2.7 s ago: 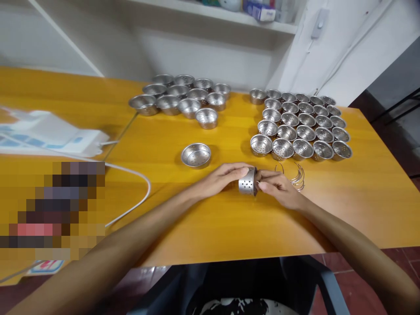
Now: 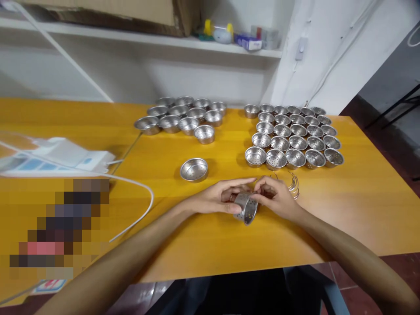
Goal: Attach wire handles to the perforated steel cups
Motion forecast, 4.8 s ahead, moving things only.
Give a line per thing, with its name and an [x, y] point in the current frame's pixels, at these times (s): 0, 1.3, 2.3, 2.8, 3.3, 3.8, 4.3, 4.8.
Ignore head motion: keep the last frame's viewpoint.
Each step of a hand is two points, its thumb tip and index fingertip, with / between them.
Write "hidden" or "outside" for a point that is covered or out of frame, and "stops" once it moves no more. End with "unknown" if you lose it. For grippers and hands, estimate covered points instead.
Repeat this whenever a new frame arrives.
perforated steel cup: [246, 207] [248, 120] stops
perforated steel cup: [194, 170] [194, 170] [229, 173] [235, 181] [238, 185] [247, 194] stops
left hand: [240, 209]/[256, 181] [250, 129]/[244, 114] [239, 178]/[231, 163] [248, 190]/[241, 166] [249, 202]/[243, 167] [254, 214]/[249, 184] [254, 208]/[250, 179] [253, 204]/[255, 180]
right hand: [250, 195]/[255, 193] [260, 198]/[259, 201] [266, 201]/[265, 205] [263, 198]/[258, 198] [275, 182]/[268, 181] [268, 185]/[264, 184] [266, 189]/[262, 192] [268, 188]/[263, 190]

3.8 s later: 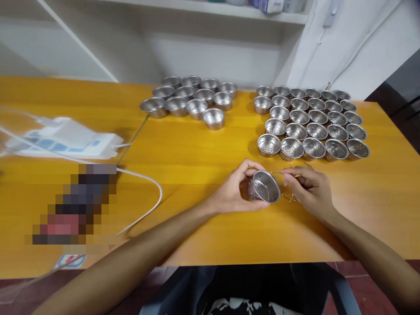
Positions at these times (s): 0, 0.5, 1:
left hand: [268, 207]/[263, 174] [267, 200]/[264, 170] [265, 196]/[270, 171]

